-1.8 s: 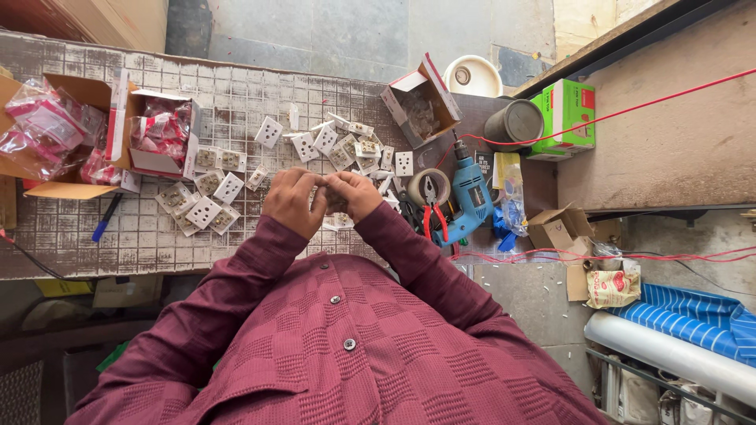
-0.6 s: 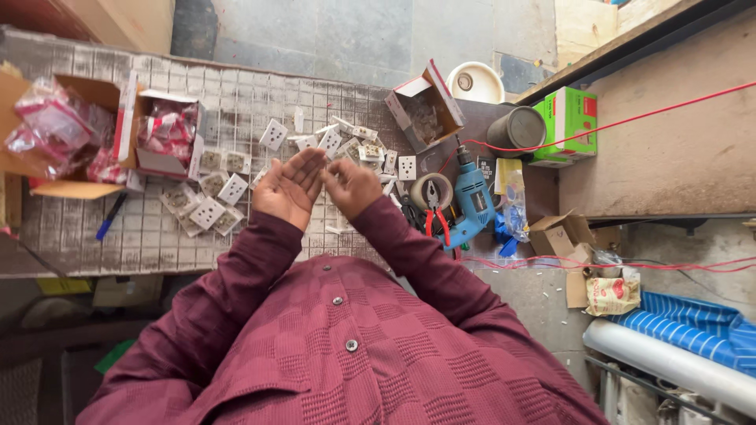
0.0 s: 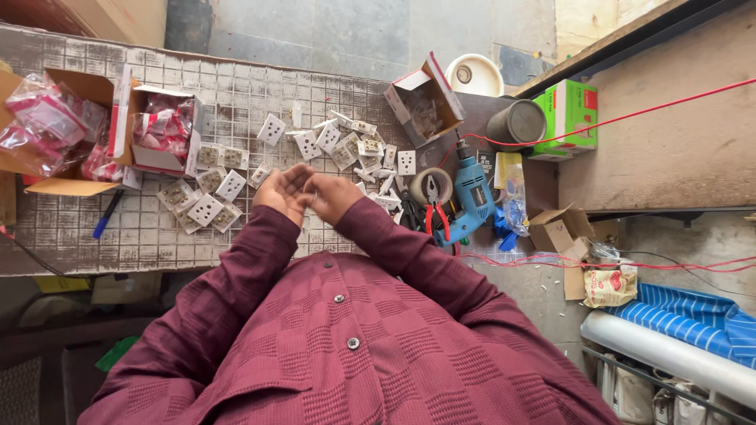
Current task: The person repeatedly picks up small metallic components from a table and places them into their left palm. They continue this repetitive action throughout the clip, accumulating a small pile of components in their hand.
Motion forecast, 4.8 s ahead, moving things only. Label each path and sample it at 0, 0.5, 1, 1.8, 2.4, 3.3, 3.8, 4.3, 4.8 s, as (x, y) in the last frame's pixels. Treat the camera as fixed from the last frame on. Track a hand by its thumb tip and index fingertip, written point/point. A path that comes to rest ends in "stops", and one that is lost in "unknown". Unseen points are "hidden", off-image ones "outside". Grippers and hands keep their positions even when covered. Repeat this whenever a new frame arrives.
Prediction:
handful of small metal screws: (293, 190) (332, 199) (336, 195) (303, 200) (303, 191) (303, 177) (306, 180) (299, 186) hidden
left hand: (275, 161)/(305, 161) (311, 192)/(315, 181) (330, 201)/(334, 191) (325, 190)/(327, 177) (325, 194)/(322, 186) (286, 158)/(293, 157) (288, 157)/(298, 157) (291, 159)/(298, 160) (302, 179)/(292, 170)
right hand: (305, 197)/(312, 193) (343, 163)/(316, 177) (351, 157)/(317, 171) (335, 177)/(336, 175) (336, 184)/(331, 187) (327, 189)/(327, 188) (318, 204)/(320, 198) (325, 179)/(330, 175) (306, 182)/(303, 172)

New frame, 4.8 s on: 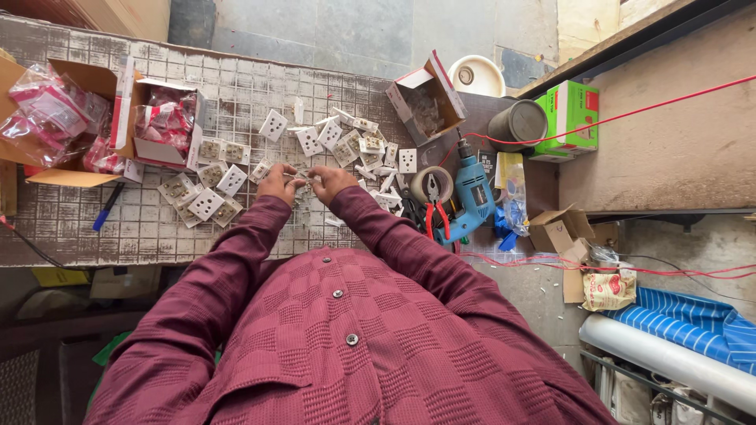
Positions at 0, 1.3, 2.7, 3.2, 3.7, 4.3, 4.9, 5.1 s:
handful of small metal screws: hidden hidden (299, 176) (301, 178) (335, 188) (334, 186) hidden hidden
left hand: (303, 176)/(293, 167) (316, 187)/(318, 200) (262, 147)/(319, 146) (273, 150)/(316, 150) (289, 163)/(296, 161) (330, 191)/(329, 183) (321, 188)/(320, 185) (322, 190)/(317, 187)
right hand: (307, 179)/(304, 170) (332, 194)/(331, 188) (318, 201)/(321, 199) (320, 191)/(326, 188) (330, 163)/(317, 169) (332, 185)/(323, 162) (332, 184)/(332, 192) (328, 191)/(330, 190)

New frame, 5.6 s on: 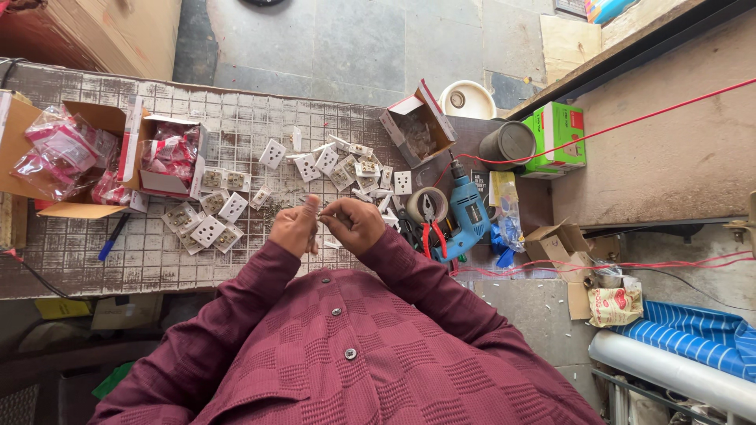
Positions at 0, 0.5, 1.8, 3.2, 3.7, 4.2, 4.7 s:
left hand: (314, 197)/(313, 229) (260, 173)/(311, 163) (292, 195)/(305, 197) (315, 209)/(313, 216) (260, 181)/(308, 173) (264, 182)/(311, 176) (283, 189)/(296, 190)
right hand: (325, 220)/(328, 216) (331, 207)/(331, 208) (338, 210)/(316, 193) (323, 214)/(326, 212) (321, 216)/(324, 213) (315, 225)/(319, 225) (307, 209)/(308, 210)

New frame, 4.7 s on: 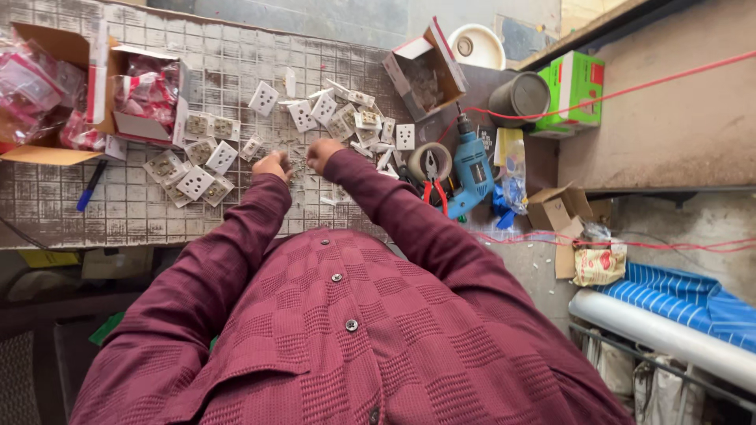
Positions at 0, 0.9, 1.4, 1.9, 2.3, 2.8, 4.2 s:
left hand: (276, 139)/(290, 141) (309, 158)/(312, 161) (307, 163)/(314, 173) (267, 133)/(304, 123) (268, 135)/(304, 126) (272, 137)/(304, 130) (313, 165)/(310, 153)
right hand: (301, 161)/(302, 162) (310, 167)/(313, 161) (319, 171)/(319, 167) (323, 166)/(320, 168) (315, 167)/(322, 166) (308, 182)/(316, 180) (323, 160)/(302, 151)

